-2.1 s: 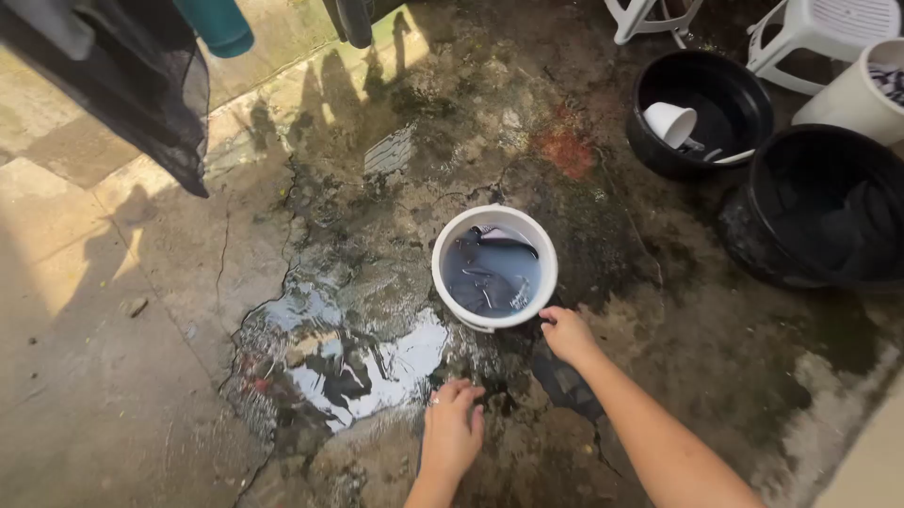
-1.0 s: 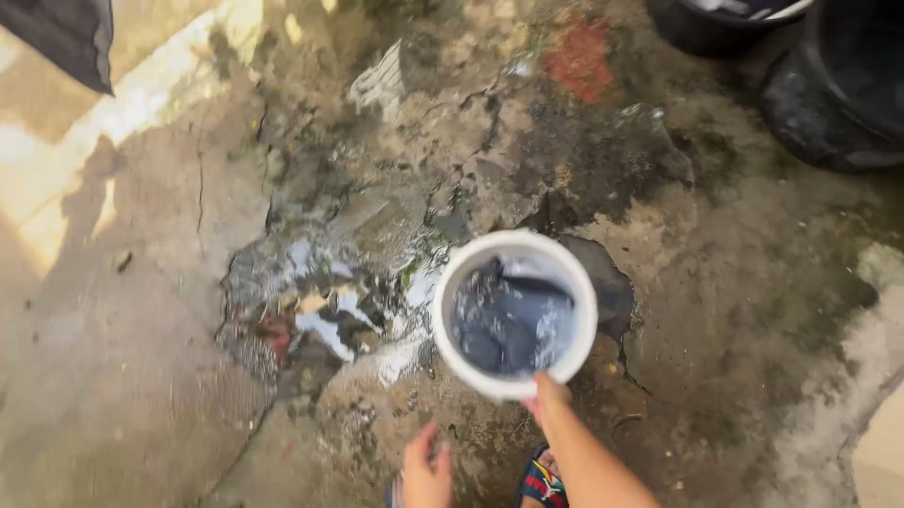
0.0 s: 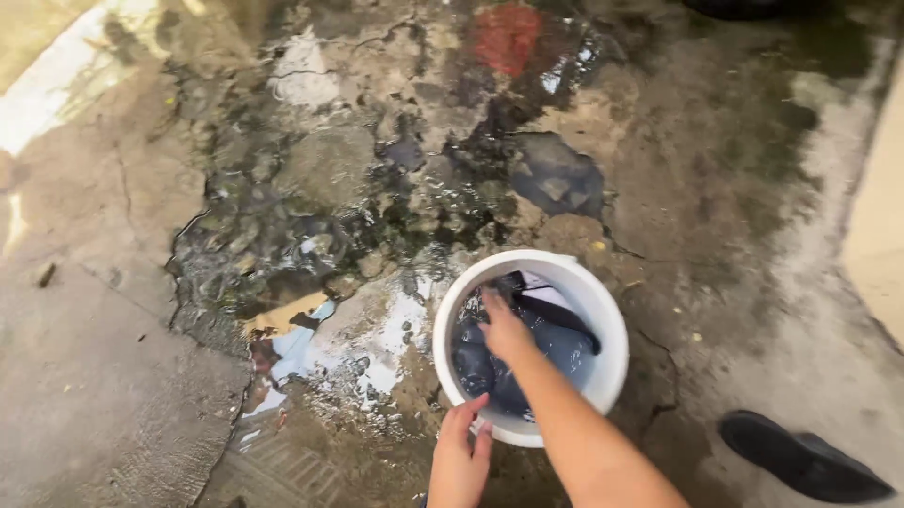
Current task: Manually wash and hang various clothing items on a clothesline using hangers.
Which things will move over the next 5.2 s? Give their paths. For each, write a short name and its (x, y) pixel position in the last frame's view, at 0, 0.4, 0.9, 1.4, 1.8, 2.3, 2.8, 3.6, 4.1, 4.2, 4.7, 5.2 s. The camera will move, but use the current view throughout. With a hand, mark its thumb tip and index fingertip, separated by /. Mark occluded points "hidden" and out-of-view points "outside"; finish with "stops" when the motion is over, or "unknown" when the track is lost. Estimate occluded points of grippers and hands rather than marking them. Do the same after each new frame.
olive green long-sleeved shirt: hidden (463, 359) (531, 424) outside outside outside hidden hidden outside outside outside hidden
left hand: (482, 429)/(476, 397) (463, 464)/(447, 429) (525, 443)/(397, 350) (497, 476)/(502, 374) (312, 200)/(464, 233) unknown
right hand: (484, 321)/(485, 291) (486, 332)/(500, 323) unknown

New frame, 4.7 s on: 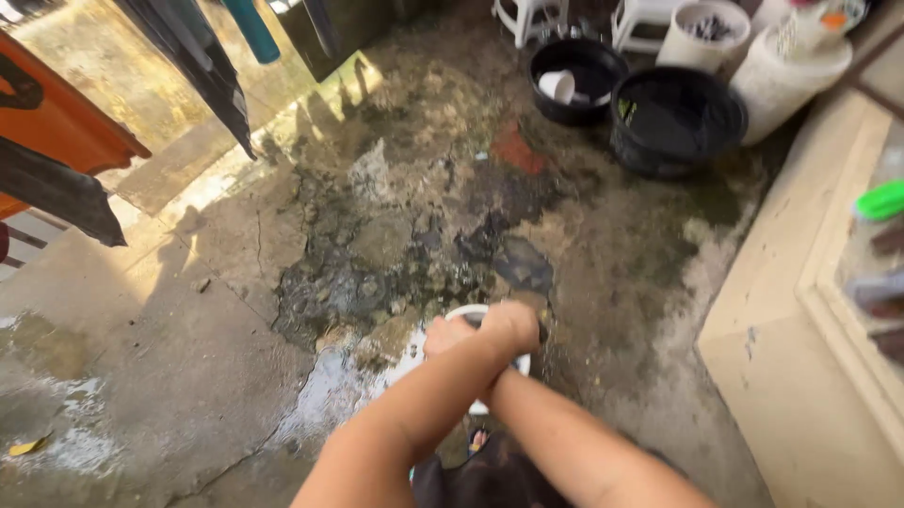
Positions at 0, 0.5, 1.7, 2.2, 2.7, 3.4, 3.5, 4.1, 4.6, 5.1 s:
olive green long-sleeved shirt: (469, 306) (434, 260) (261, 353) (248, 366) (291, 334) (281, 306) (261, 285) (285, 301) (250, 246) (216, 186)
left hand: (528, 334)/(523, 330) (327, 233)/(363, 244) (176, 226)/(215, 208) (246, 380)/(225, 368) (148, 315)/(123, 299) (130, 298)/(129, 262) (97, 268)/(88, 258) (146, 263)/(147, 212) (227, 252)/(225, 197) (171, 166)/(161, 106)
right hand: (440, 364)/(444, 354) (502, 231)/(509, 239) (273, 281)/(241, 287) (242, 241)/(216, 243) (433, 216)/(441, 212) (386, 147)/(376, 144) (387, 115)/(377, 107) (367, 214)/(348, 190) outside outside

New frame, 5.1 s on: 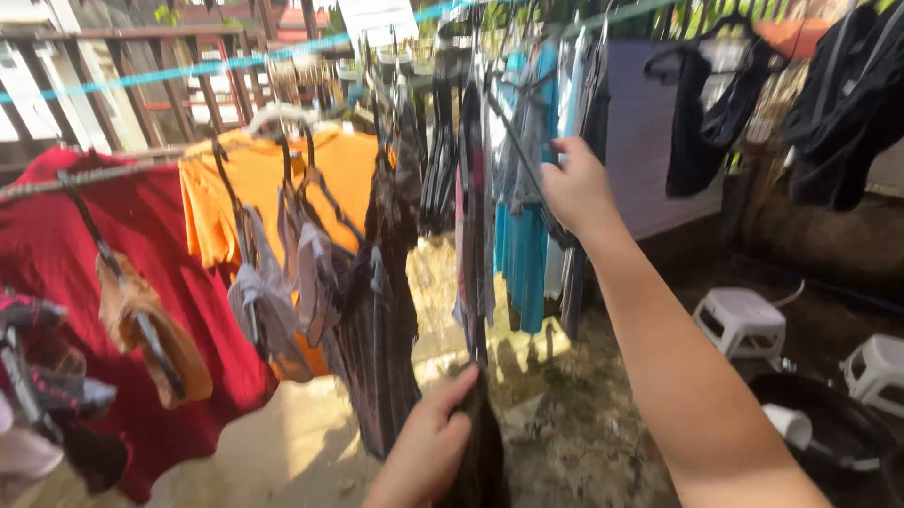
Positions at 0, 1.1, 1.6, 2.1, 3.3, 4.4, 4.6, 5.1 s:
olive green long-sleeved shirt: (480, 444) outside outside (582, 474) outside (823, 464) stops
black plastic hanger: (525, 141) (495, 455) (482, 389) (586, 263) outside hidden hidden hidden
left hand: (461, 417)/(473, 373) (373, 424)/(401, 419) (410, 411)/(401, 404) (464, 415)/(442, 345) (750, 388)/(762, 303) (792, 428)/(771, 326) outside/(727, 495) outside
right hand: (548, 164)/(556, 146) (518, 485)/(519, 463) (629, 477)/(642, 451) (703, 341)/(686, 338) outside outside outside outside

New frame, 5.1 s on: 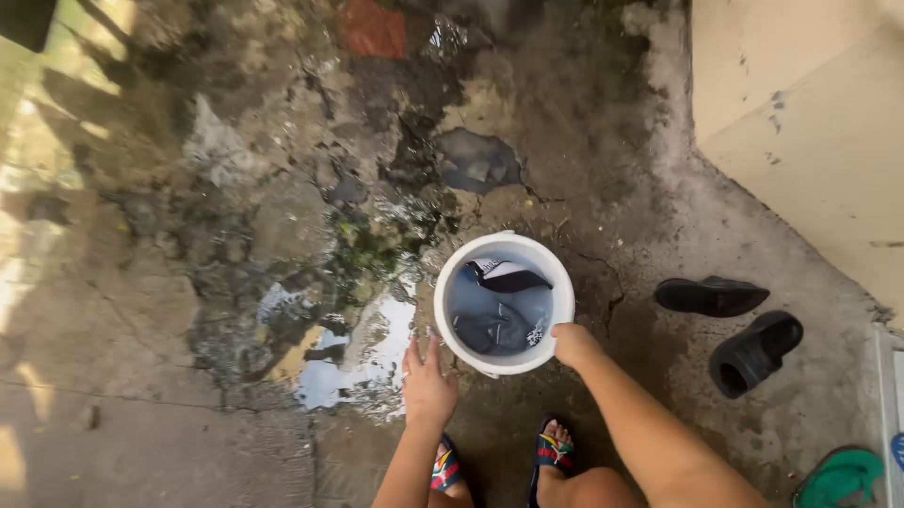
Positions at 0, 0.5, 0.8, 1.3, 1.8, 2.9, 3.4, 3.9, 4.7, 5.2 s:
leopard print tank top: (534, 336) (511, 324) (510, 306) (556, 269) (470, 218) (477, 233) (459, 216) (521, 182) (618, 151) (518, 258)
left hand: (454, 384)/(434, 341) (463, 371)/(449, 339) (478, 370)/(456, 324) (508, 222)/(481, 187) (425, 157)/(396, 112) (438, 176)/(433, 163) (581, 227)/(602, 179) (545, 167)/(525, 180) (491, 102)/(561, 148) (589, 215)/(565, 249)
right hand: (559, 338)/(555, 332) (515, 330)/(518, 322) (529, 294)/(531, 297) (720, 224)/(699, 230) (556, 168)/(487, 162) (551, 171)/(460, 207) (478, 292)/(496, 296) (484, 282)/(486, 269) (689, 46)/(694, 61) (443, 340)/(432, 317)

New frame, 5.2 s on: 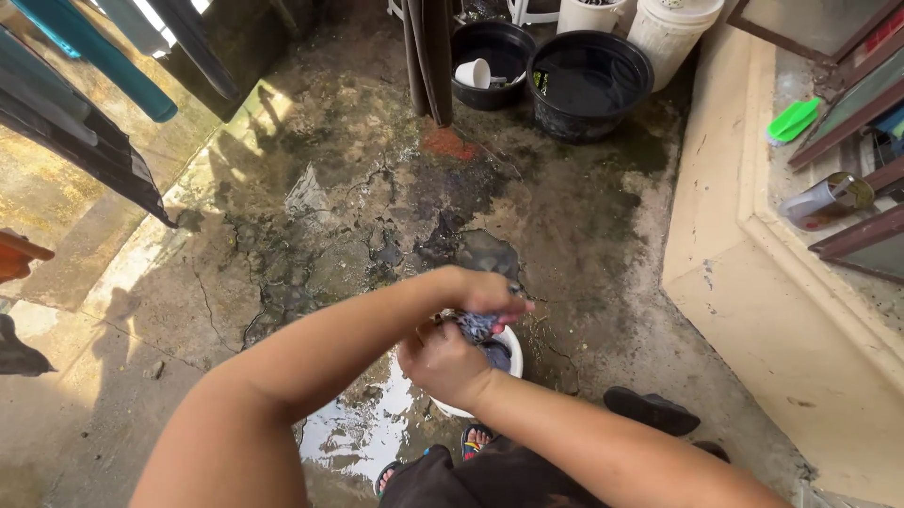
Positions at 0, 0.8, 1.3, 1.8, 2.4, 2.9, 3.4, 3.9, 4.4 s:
leopard print tank top: (475, 325) (382, 248) (338, 253) (269, 279) (184, 389) (249, 363) (297, 306) (241, 332) (251, 345)
left hand: (524, 312)/(505, 328) (287, 208)/(290, 201) (65, 346)/(57, 327) (8, 265)/(28, 254) (128, 305)/(125, 274) (194, 317)/(174, 266) (278, 319)/(255, 293) (63, 302)/(76, 310) (69, 312)/(121, 297)
right hand: (413, 355)/(412, 341) (491, 230)/(491, 227) (531, 130)/(551, 126) (508, 147)/(526, 122) (166, 285)/(173, 288) (143, 274)/(149, 279) (168, 130)/(166, 137) (309, 107)/(317, 118) (325, 169)/(322, 153)

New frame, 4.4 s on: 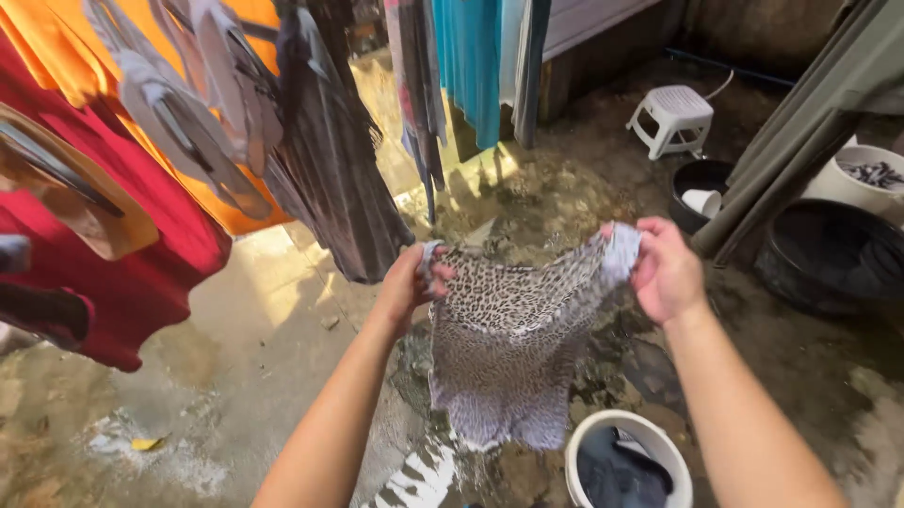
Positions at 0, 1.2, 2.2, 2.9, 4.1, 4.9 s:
leopard print tank top: (508, 332) (406, 58) (566, 305) (587, 350) (850, 160) outside
black plastic hanger: hidden hidden (642, 240) (617, 229) outside outside
left hand: (416, 246)/(444, 253) (383, 159)/(395, 132) (464, 156)/(489, 163) (531, 231)/(517, 201) (651, 172)/(703, 155) outside
right hand: (642, 234)/(642, 222) outside (776, 311)/(760, 283) (749, 306)/(754, 268) outside outside

